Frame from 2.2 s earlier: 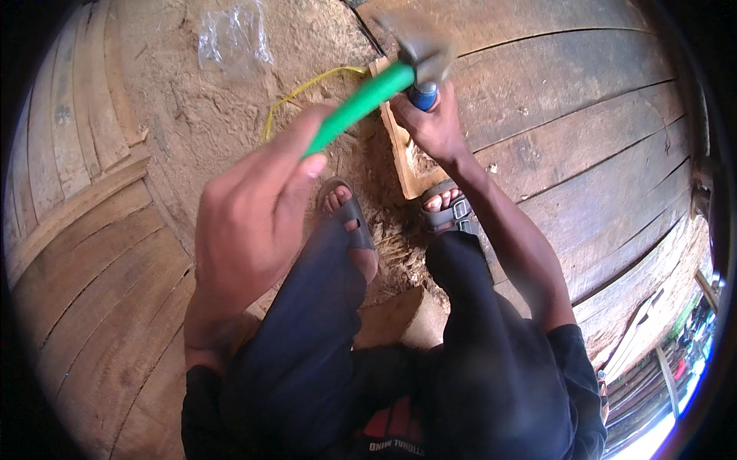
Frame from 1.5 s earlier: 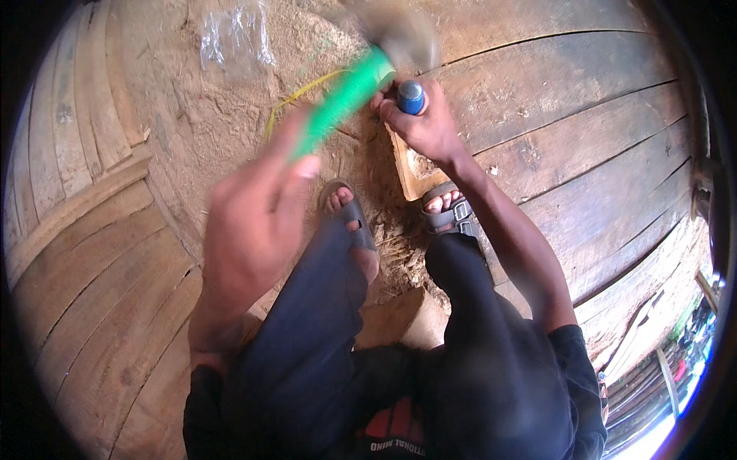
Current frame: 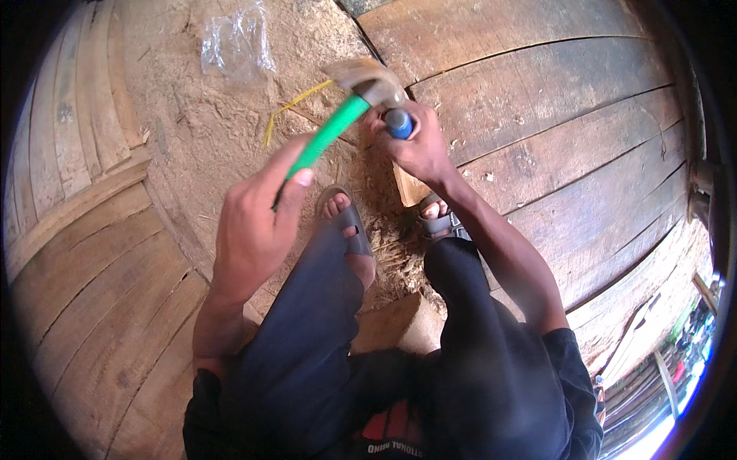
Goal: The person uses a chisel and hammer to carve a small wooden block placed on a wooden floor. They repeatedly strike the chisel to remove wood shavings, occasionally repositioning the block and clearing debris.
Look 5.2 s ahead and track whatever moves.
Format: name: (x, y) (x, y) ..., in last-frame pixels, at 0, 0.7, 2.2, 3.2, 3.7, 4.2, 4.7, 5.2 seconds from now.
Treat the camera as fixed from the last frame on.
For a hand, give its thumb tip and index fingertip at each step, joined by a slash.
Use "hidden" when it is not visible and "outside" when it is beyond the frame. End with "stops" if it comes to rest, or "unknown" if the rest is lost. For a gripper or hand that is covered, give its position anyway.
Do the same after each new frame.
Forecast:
green-handled claw hammer: (335, 125) (262, 119) (361, 177) (287, 177) (321, 156) (370, 155) (356, 150) (345, 152)
blue-handled chisel: (400, 129) (445, 133) hidden (411, 137) (409, 135) (429, 140) (422, 137) (424, 133)
left hand: (305, 169)/(297, 137) (264, 170)/(260, 160) (327, 209)/(332, 167) (303, 216)/(296, 174) (301, 202)/(298, 159) (334, 195)/(331, 149) (332, 187)/(320, 141) (324, 195)/(314, 144)
right hand: (377, 127)/(377, 124) (424, 108)/(420, 121) (391, 136)/(390, 131) (392, 141)/(385, 127) (386, 134)/(382, 125) (388, 124)/(389, 123) (389, 123)/(390, 125) (392, 129)/(387, 126)

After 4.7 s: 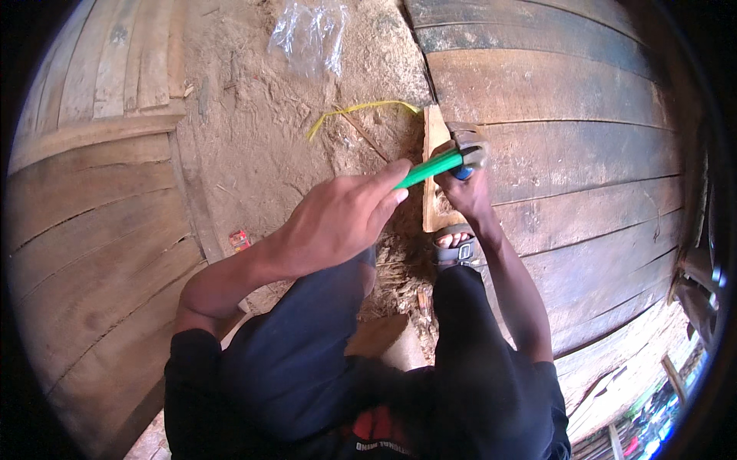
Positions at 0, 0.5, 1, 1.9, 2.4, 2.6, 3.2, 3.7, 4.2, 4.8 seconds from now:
green-handled claw hammer: (426, 170) (420, 169) (424, 152) (388, 135) (390, 139) (392, 142) (403, 153) (426, 176) (402, 128) (381, 114)
blue-handled chisel: (459, 175) (460, 172) (462, 170) (492, 194) (513, 181) (492, 178) (473, 179) (464, 173) (452, 158) (446, 141)
left hand: (399, 194)/(397, 154) (395, 197)/(395, 155) (401, 190)/(405, 151) (372, 164)/(365, 142) (383, 173)/(368, 148) (386, 177)/(371, 150) (380, 190)/(377, 151) (404, 200)/(422, 160) (379, 166)/(380, 134) (370, 149)/(370, 124)
right hand: (436, 155)/(435, 158) (435, 161)/(431, 158) (437, 161)/(436, 159) (518, 181)/(510, 174) (542, 165)/(537, 157) (505, 162)/(504, 152) (463, 162)/(459, 164) (443, 166)/(445, 162) (431, 148)/(439, 157) (425, 131)/(432, 141)

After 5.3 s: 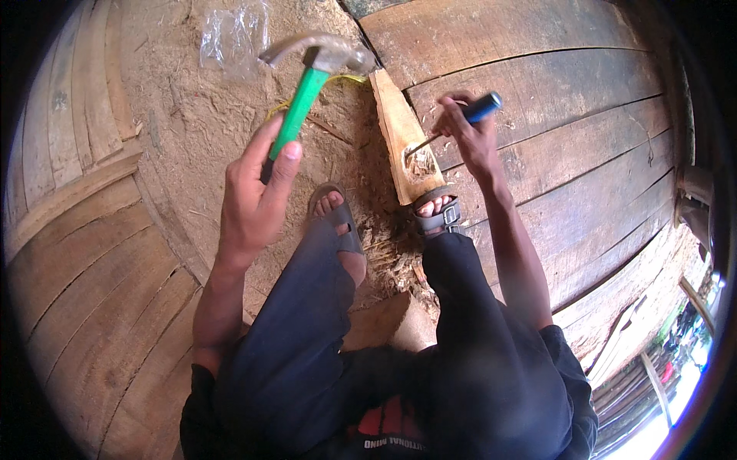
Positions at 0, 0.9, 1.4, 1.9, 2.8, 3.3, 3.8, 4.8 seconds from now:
green-handled claw hammer: (301, 106) (310, 120) (315, 117) (411, 58) (418, 29) (423, 39) (407, 30) (315, 44)
blue-handled chisel: (450, 127) (450, 133) (452, 129) (446, 127) (434, 110) (436, 107) (429, 101) (426, 97)
left hand: (293, 146)/(287, 114) (305, 158)/(299, 135) (311, 155)/(300, 132) (372, 103)/(378, 55) (397, 59)/(387, 45) (406, 49)/(399, 26) (384, 27)/(379, 5) outside
right hand: (444, 102)/(438, 106) (437, 115)/(436, 117) (444, 111)/(440, 115) (426, 111)/(422, 118) (417, 91)/(413, 100) (418, 86)/(415, 98) (413, 83)/(409, 89) (411, 74)/(410, 86)

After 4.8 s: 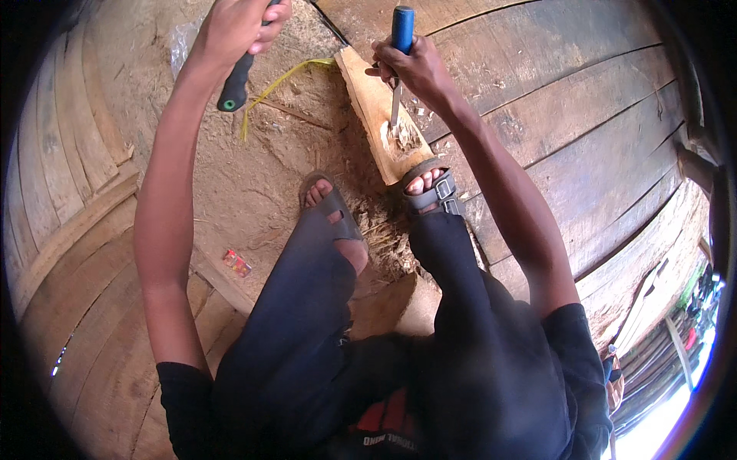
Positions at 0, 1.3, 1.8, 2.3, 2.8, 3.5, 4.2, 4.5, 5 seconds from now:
green-handled claw hammer: (256, 40) (243, 39) (276, 23) (306, 12) (335, 4) (276, 48) (221, 106) (228, 108) (221, 119)
blue-handled chisel: (398, 69) (396, 67) (395, 68) (397, 68) (395, 69) (394, 69) (408, 79) (419, 79) (409, 76)
left hand: outside outside outside outside/(293, 12) outside/(304, 14) (295, 6)/(282, 26) outside/(278, 26) outside/(283, 23) outside/(288, 20)
right hand: (377, 47)/(380, 60) (374, 48)/(380, 66) (372, 47)/(377, 60) (374, 47)/(380, 60) (373, 48)/(379, 62) (369, 48)/(369, 54) (385, 56)/(386, 63) (401, 49)/(399, 58) (389, 47)/(390, 59)

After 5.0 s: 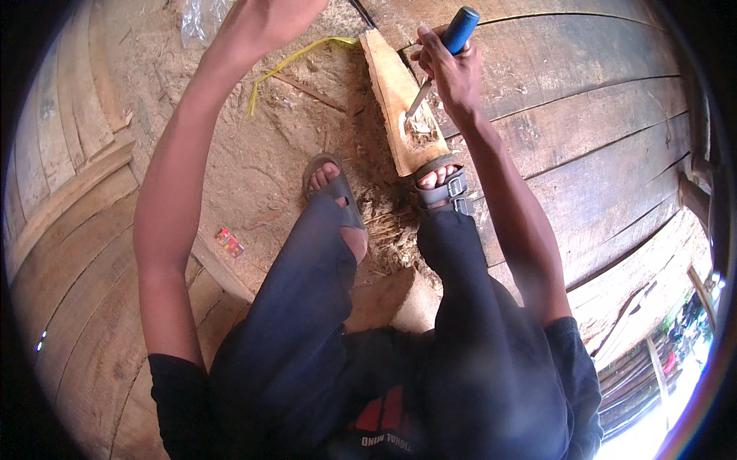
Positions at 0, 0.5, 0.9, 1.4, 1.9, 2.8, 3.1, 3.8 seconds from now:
green-handled claw hammer: (234, 86) (226, 98) (219, 109) (218, 138) (211, 127) (231, 91) (224, 96) (209, 96)
blue-handled chisel: (438, 66) (426, 64) (412, 65) (404, 63) stops
left hand: outside outside/(305, 6) outside/(291, 18) (283, 3)/(272, 41) (294, 10)/(282, 37) outside/(278, 17) outside/(278, 16) outside/(280, 21)
right hand: (421, 33)/(419, 46) (400, 36)/(402, 45) (378, 44)/(386, 56) (369, 49)/(383, 59) (373, 43)/(380, 55) (370, 39)/(380, 51) (374, 36)/(382, 49) (377, 37)/(386, 52)

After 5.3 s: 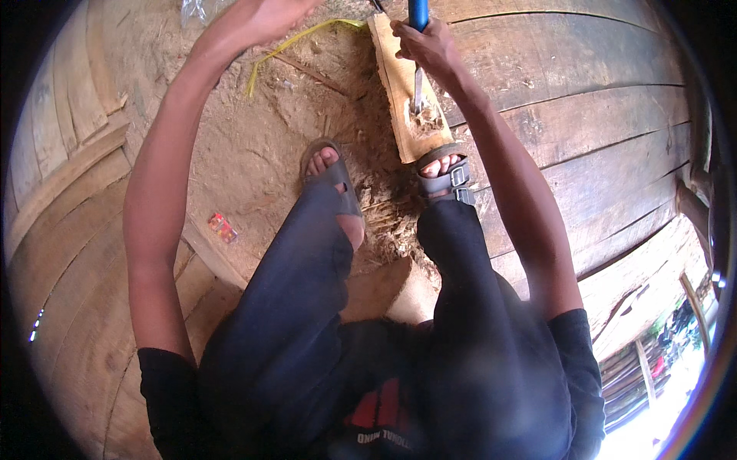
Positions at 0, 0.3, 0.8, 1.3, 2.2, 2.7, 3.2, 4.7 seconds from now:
green-handled claw hammer: hidden (235, 61) (252, 33) (254, 50) (254, 33) stops
left hand: outside/(306, 13) outside/(303, 1) outside outside/(311, 5) outside/(308, 4) outside/(310, 6) outside/(311, 0) outside

